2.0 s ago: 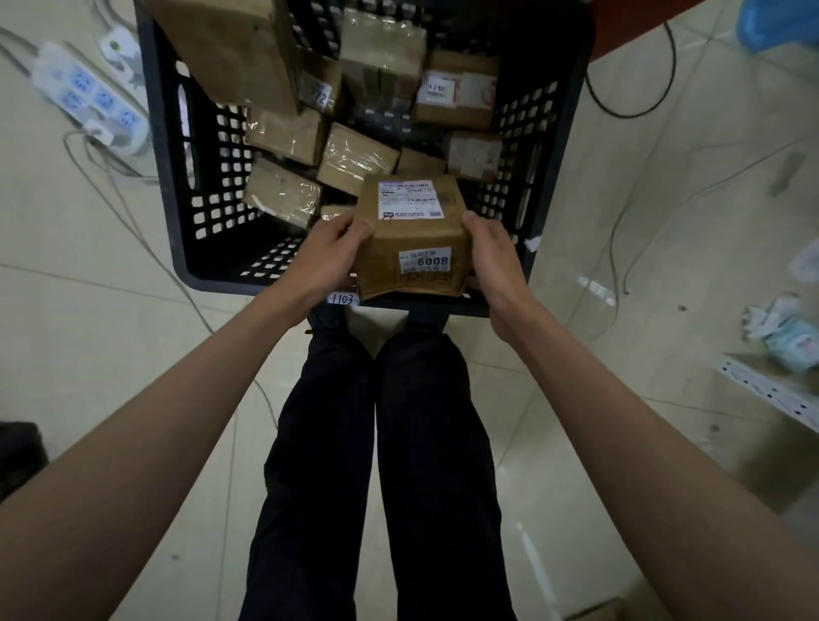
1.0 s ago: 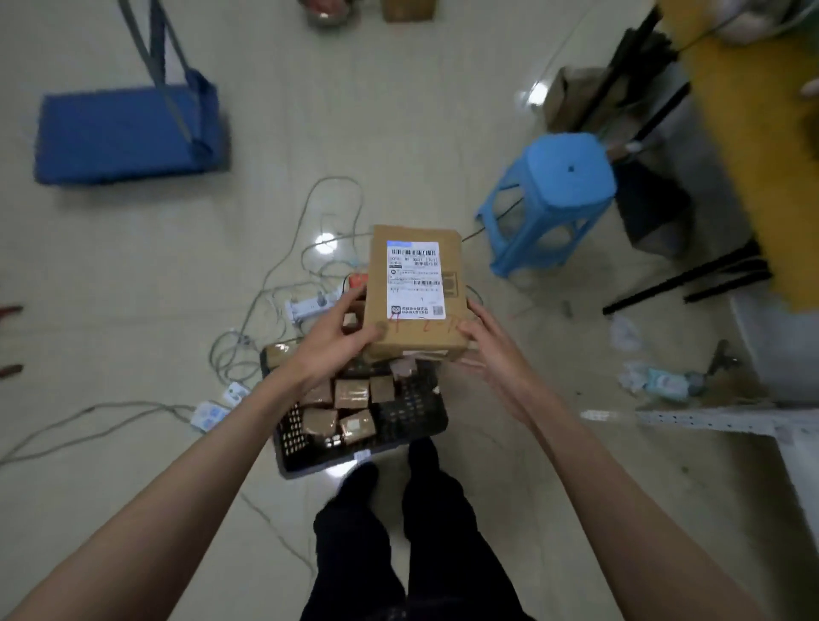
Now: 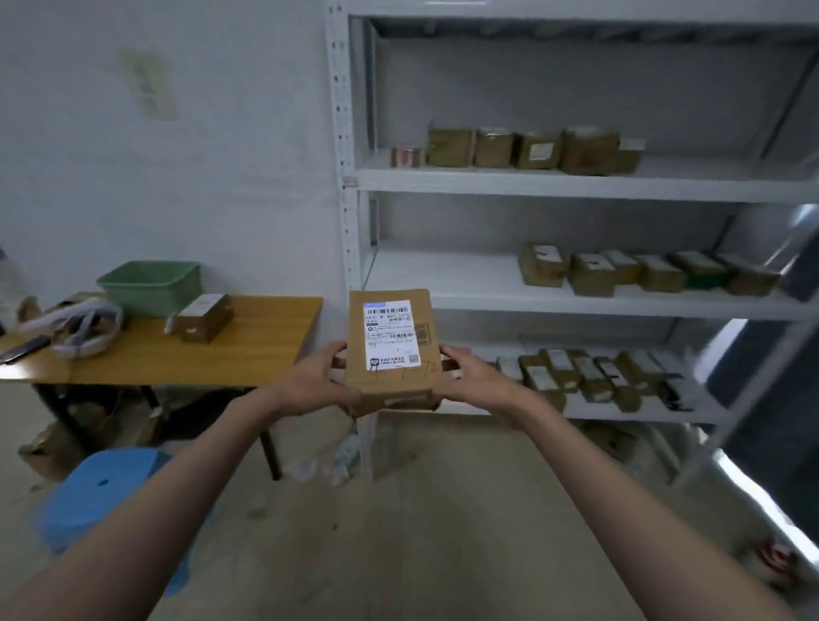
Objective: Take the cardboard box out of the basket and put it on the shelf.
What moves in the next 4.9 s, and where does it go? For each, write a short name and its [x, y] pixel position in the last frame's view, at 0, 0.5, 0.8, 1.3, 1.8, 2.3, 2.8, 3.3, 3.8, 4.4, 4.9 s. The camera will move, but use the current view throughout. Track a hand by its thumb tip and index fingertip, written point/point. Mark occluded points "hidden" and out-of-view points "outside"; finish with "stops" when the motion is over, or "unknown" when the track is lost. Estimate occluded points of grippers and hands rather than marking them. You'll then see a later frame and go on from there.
wide cardboard box with 6908 sticker: [393, 348] [519, 304] [529, 297] [519, 275] [511, 273] stops
left hand: [364, 396]/[359, 340] [520, 326]/[509, 288] [539, 306]/[523, 279] [519, 273]/[510, 257] [512, 268]/[503, 256] [505, 282]/[487, 274] [509, 312]/[489, 301] [455, 355]/[429, 345] [343, 615]/[304, 608] outside outside
right hand: [422, 389]/[419, 350] [558, 325]/[563, 295] [564, 307]/[566, 289] [541, 267]/[541, 260] [531, 262]/[529, 256] [555, 277]/[556, 276] [560, 299]/[545, 290] [489, 335]/[467, 327] [369, 502]/[332, 499] outside outside

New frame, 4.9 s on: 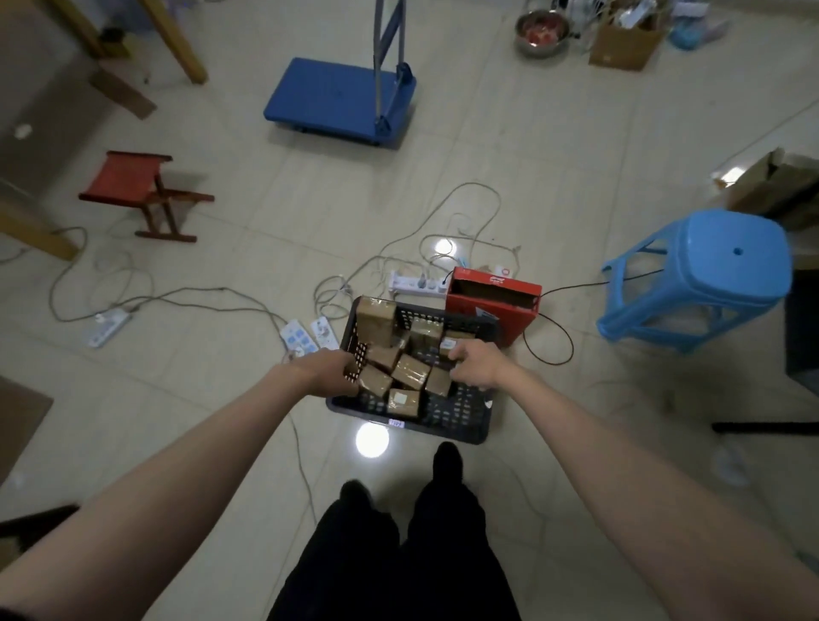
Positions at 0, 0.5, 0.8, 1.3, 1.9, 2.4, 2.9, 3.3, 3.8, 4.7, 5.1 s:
cardboard box marked 4-1-6: [375, 320] [375, 320] [375, 320] [376, 332] [393, 323] [449, 296] [591, 304] [709, 527] outside outside outside
left hand: [358, 390]/[352, 376] [351, 334]/[347, 328] [355, 317]/[353, 310] [361, 328]/[357, 317] [358, 326]/[360, 316] [402, 322]/[412, 286] [511, 315]/[547, 271] [596, 454]/[668, 437] outside outside outside
right hand: [449, 373]/[448, 358] [405, 344]/[406, 338] [390, 327]/[395, 324] [386, 333]/[395, 330] [407, 338]/[419, 342] [462, 335]/[478, 319] [564, 380]/[619, 343] [646, 591]/[704, 583] outside outside outside

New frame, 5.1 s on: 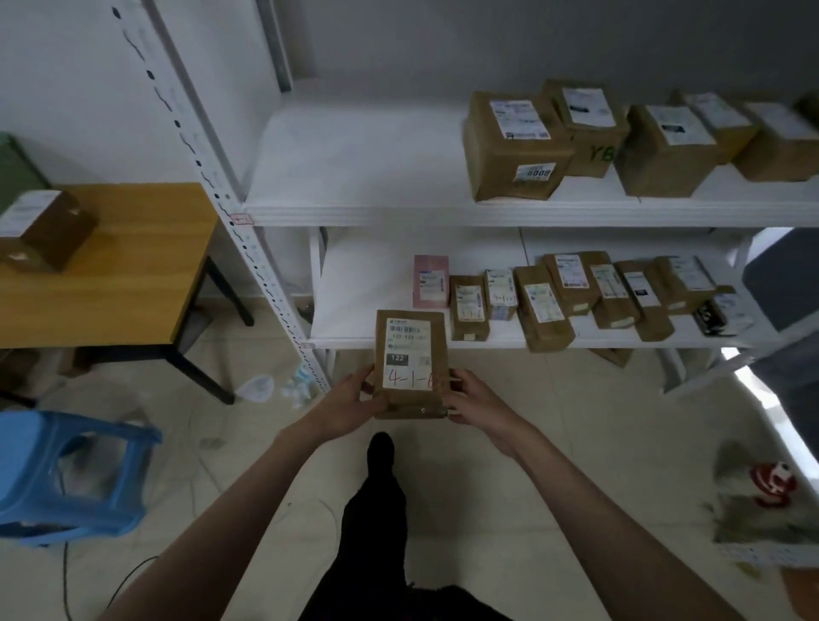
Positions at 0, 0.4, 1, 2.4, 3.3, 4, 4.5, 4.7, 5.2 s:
cardboard box marked 4-1-6: [411, 362] [392, 312] [392, 307] [390, 322] stops
left hand: [393, 399]/[389, 366] [377, 338]/[374, 319] [376, 327]/[372, 313] outside/[153, 596] outside outside outside outside outside
right hand: [431, 389]/[434, 374] [407, 321]/[409, 324] [399, 322]/[407, 326] [275, 550]/[232, 507] outside outside outside outside outside

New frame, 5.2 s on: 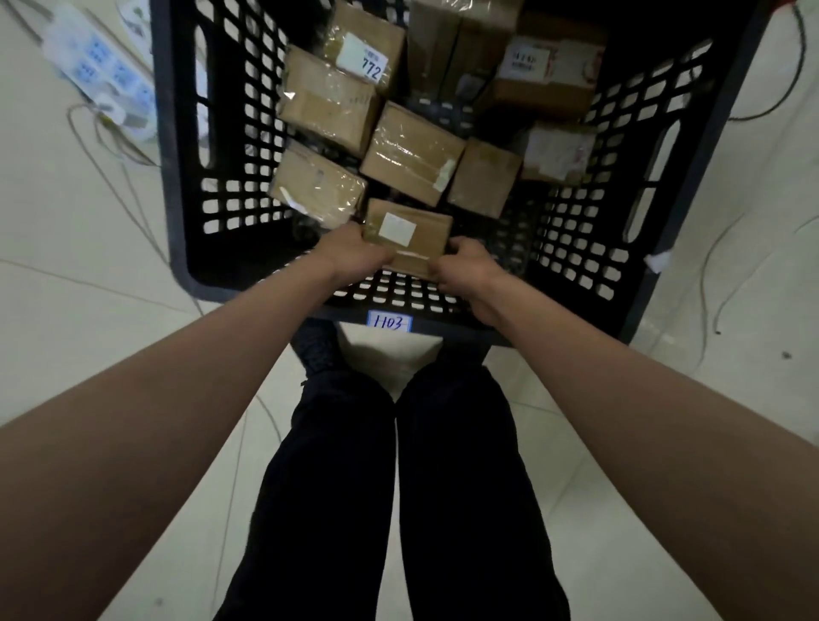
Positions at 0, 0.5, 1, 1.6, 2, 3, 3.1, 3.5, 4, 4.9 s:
cardboard box marked 4-2-62: [406, 238] [559, 385] hidden hidden hidden hidden hidden hidden hidden hidden
right hand: [422, 266]/[426, 251] [760, 445]/[661, 398] unknown

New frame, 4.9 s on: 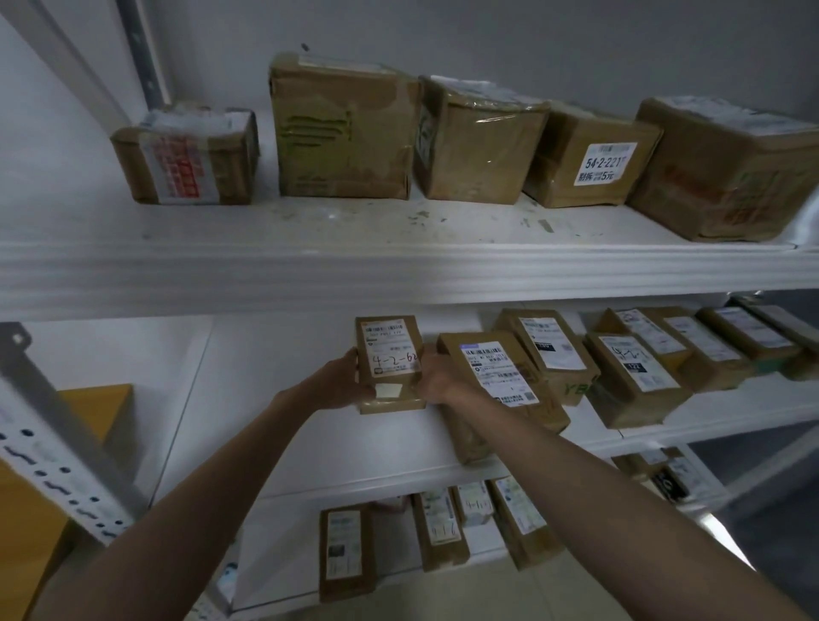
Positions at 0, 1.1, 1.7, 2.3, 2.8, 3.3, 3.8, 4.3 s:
left hand: [369, 396]/[365, 354] [329, 565]/[305, 511] unknown
right hand: [419, 383]/[420, 359] [449, 503]/[399, 454] outside unknown

